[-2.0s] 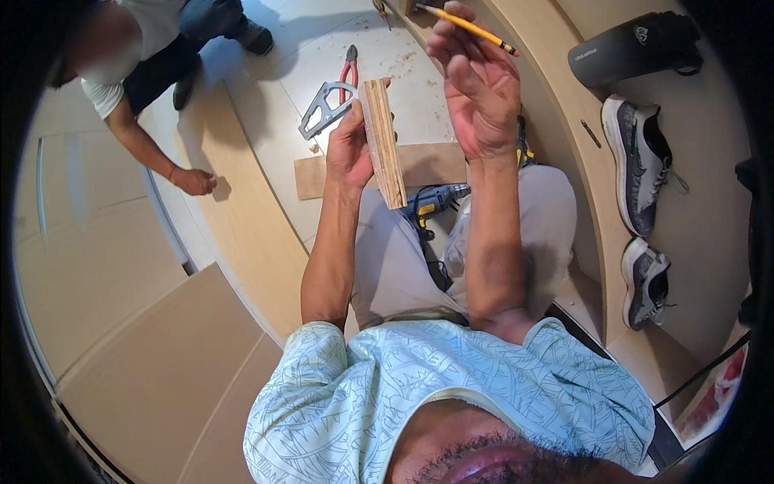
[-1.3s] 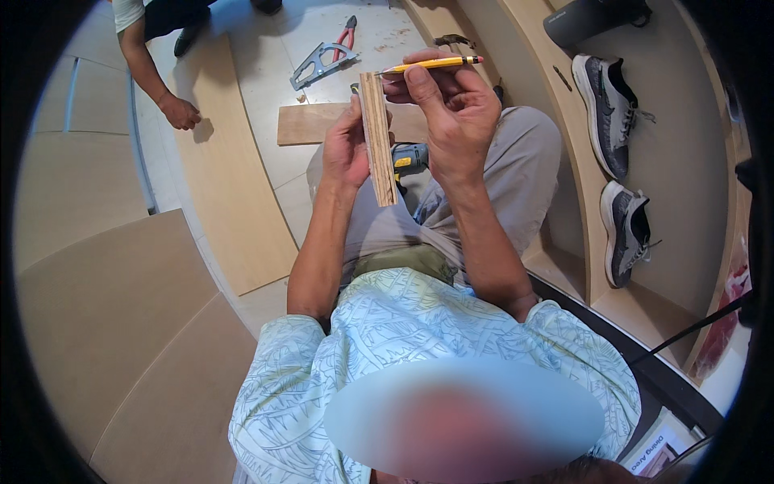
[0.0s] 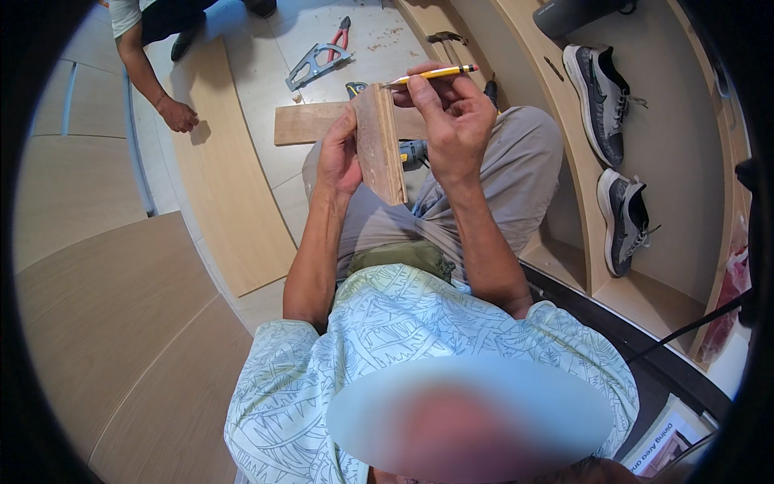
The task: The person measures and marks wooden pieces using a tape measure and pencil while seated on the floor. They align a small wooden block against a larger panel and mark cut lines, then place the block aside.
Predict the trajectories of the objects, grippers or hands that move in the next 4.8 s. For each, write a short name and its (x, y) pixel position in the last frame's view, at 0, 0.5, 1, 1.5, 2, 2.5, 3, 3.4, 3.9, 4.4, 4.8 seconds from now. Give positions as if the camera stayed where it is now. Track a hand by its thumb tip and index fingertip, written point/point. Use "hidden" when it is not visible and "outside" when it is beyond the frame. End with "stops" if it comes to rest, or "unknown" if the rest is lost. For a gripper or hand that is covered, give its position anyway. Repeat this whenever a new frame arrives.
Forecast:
small plywood block: (380, 144) (379, 145) (379, 146) (381, 146) (382, 148) (385, 145) (362, 142) (299, 162) (261, 130) (251, 122) (250, 89)
yellow pencil: (433, 75) (429, 79) (435, 81) (437, 83) (438, 88) (438, 92) (449, 90) (438, 77) outside outside outside
left hand: (346, 105)/(370, 99) (346, 113)/(367, 100) (347, 113)/(368, 100) (350, 112)/(370, 100) (351, 117)/(371, 104) (353, 113)/(374, 105) (327, 126)/(349, 118) (270, 166)/(288, 155) (239, 138)/(254, 126) (233, 122)/(243, 116) (234, 94)/(234, 88)
right hand: (416, 80)/(411, 69) (414, 84)/(409, 75) (418, 84)/(414, 73) (420, 87)/(416, 76) (420, 93)/(418, 83) (421, 97)/(419, 86) (436, 95)/(430, 84) (430, 83)/(421, 82) outside outside outside

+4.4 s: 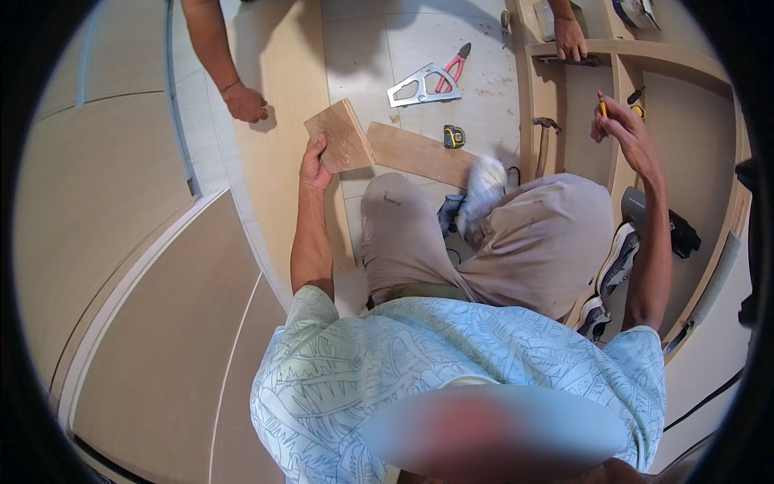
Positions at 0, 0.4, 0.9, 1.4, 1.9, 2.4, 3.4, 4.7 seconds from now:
small plywood block: (341, 137) (352, 105) (346, 99) (347, 89) (347, 86) (348, 85) (334, 63) (323, 42)
yellow pencil: (602, 106) (500, 54) (378, 42) (379, 43) (379, 46) (380, 45) (400, 32) (337, 24)
left hand: (321, 133)/(328, 122) (333, 109)/(327, 90) (307, 68)/(338, 76) (306, 55)/(340, 66) (307, 50)/(338, 62) (309, 49)/(339, 60) (311, 54)/(310, 57) (331, 46)/(316, 44)
right hand: (600, 117)/(598, 121) (495, 65)/(484, 67) (376, 48)/(366, 53) (371, 54)/(365, 53) (371, 58)/(366, 55) (370, 58)/(366, 53) (391, 37)/(386, 40) (333, 25)/(325, 25)

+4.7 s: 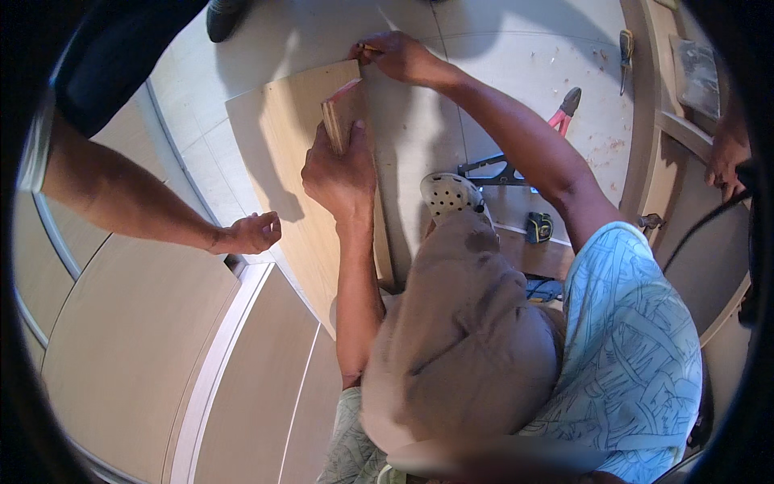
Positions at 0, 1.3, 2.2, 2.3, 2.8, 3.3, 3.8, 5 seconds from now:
small plywood block: (343, 115) (366, 131) (355, 147) (346, 158) (323, 177) (329, 164) (352, 132) (364, 112)
yellow pencil: (370, 50) (386, 66) (400, 64) (398, 78) (396, 111) (402, 99) (408, 70) (408, 68)
left hand: (357, 124)/(333, 119) (385, 158)/(359, 136) (375, 181)/(348, 164) (359, 188)/(336, 178) (335, 200)/(325, 175) (335, 189)/(322, 172) (367, 164)/(347, 153) (373, 143)/(344, 103)
right hand: (363, 53)/(350, 53) (368, 86)/(354, 59) (367, 94)/(360, 68) (360, 111)/(354, 81) (356, 144)/(349, 117) (359, 127)/(356, 98) (370, 84)/(372, 64) (375, 76)/(372, 62)

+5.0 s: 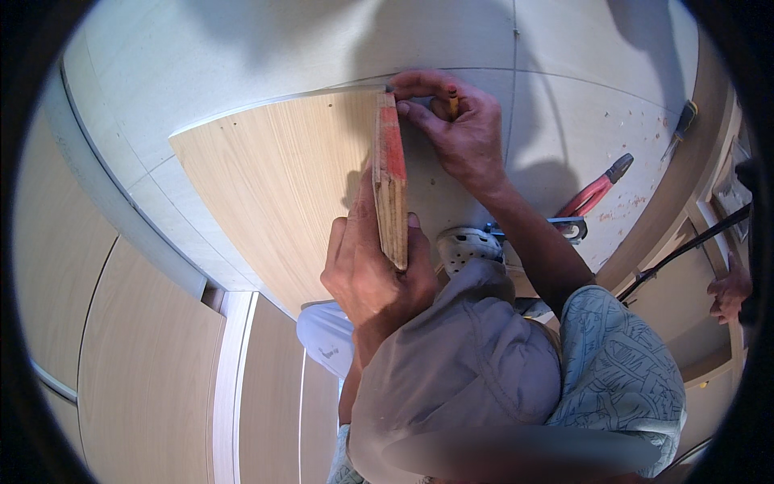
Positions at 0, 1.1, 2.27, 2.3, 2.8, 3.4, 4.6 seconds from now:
left hand: (404, 230)/(363, 167) (403, 231)/(364, 166) (403, 232)/(365, 164) (403, 230)/(365, 163) (402, 229)/(362, 165) (406, 216)/(387, 209) (405, 222)/(372, 185)

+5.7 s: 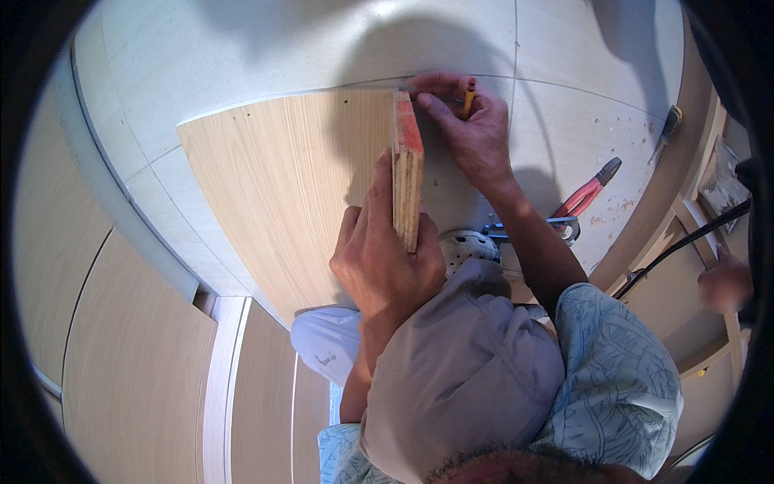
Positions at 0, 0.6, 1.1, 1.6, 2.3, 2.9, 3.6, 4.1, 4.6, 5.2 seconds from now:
small plywood block: (408, 165) (406, 165) (405, 167) (407, 167) (400, 167) (400, 167) (405, 165) (406, 164) (297, 226) (282, 222)
yellow pencil: (468, 97) (448, 53) (431, 54) (434, 52) (434, 54) (431, 53) (426, 58) (428, 57) (442, 91) (437, 86)
left hand: (411, 220)/(377, 154) (411, 221)/(377, 154) (411, 223)/(375, 158) (411, 224)/(376, 156) (411, 222)/(373, 160) (411, 220)/(372, 158) (410, 222)/(374, 155) (408, 221)/(378, 159) (287, 257)/(280, 239) (279, 251)/(279, 232)
right hand: (421, 97)/(419, 83) (447, 33)/(425, 59) (420, 59)/(411, 54) (421, 57)/(413, 53) (422, 58)/(412, 53) (418, 58)/(410, 53) (410, 66)/(406, 61) (414, 63)/(411, 56) (429, 90)/(430, 80) (426, 89)/(433, 77)

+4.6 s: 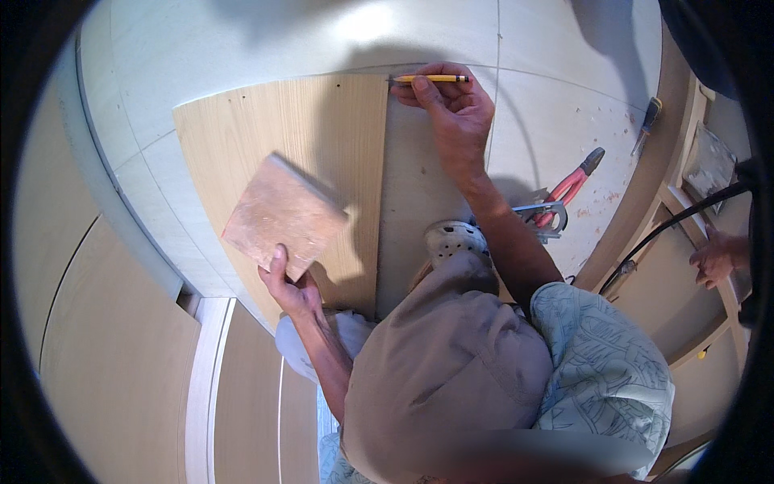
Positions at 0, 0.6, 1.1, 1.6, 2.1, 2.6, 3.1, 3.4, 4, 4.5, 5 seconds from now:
small plywood block: (284, 218) (269, 216) (270, 213) (270, 213) (270, 212) (270, 212) (271, 211) (268, 208) (269, 206) (269, 207) hidden
left hand: (273, 248)/(267, 233) (265, 245)/(266, 228) (266, 242)/(269, 225) (267, 241)/(267, 223) (267, 240)/(267, 222) stops

